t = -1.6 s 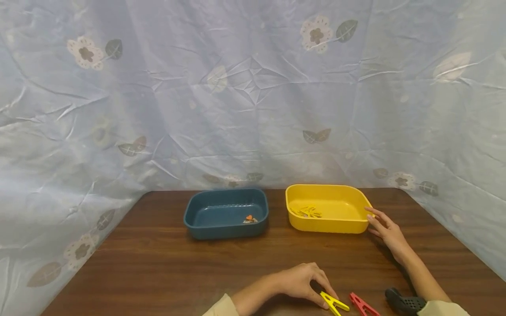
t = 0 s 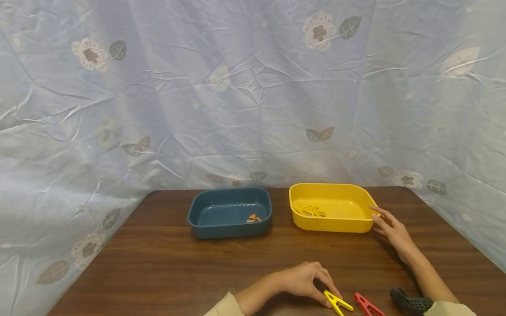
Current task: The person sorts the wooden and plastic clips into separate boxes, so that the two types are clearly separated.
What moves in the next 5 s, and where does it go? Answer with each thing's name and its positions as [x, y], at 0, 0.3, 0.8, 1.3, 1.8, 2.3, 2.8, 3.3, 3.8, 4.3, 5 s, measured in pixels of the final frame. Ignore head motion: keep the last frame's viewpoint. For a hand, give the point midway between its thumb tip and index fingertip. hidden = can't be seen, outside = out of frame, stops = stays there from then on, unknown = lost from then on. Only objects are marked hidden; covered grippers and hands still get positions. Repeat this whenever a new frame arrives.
yellow plastic clip: [338, 302] [338, 302] [338, 302] [337, 300] [333, 283] [329, 248] [321, 221] [309, 204] [307, 205] stops
left hand: [334, 299] [332, 299] [332, 299] [332, 298] [330, 281] [326, 247] [319, 221] [308, 204] stops

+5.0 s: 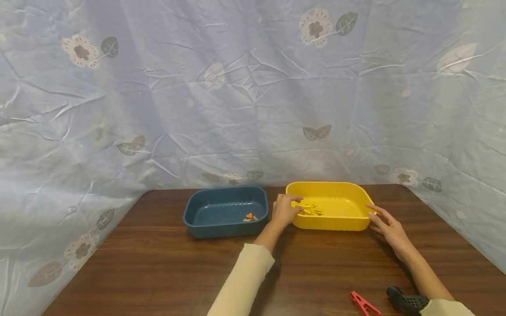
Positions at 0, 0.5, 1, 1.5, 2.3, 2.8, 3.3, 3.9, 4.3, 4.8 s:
red plastic clip: [364, 304] [364, 304] [364, 304] [364, 304] [360, 300] [362, 301] [364, 304] [363, 294] [359, 277] [352, 258]
left hand: [303, 203] [303, 202] [350, 246] [370, 294] [367, 305] [366, 302] [360, 303] [357, 290] [353, 272] [347, 254]

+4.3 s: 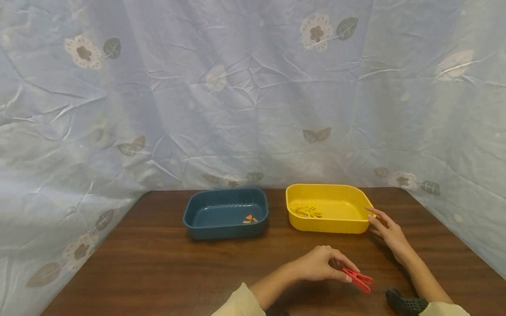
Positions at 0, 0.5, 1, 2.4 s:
red plastic clip: [358, 279] [352, 260] [336, 234] [309, 206]
left hand: [352, 275] [347, 257] [333, 234] [307, 205]

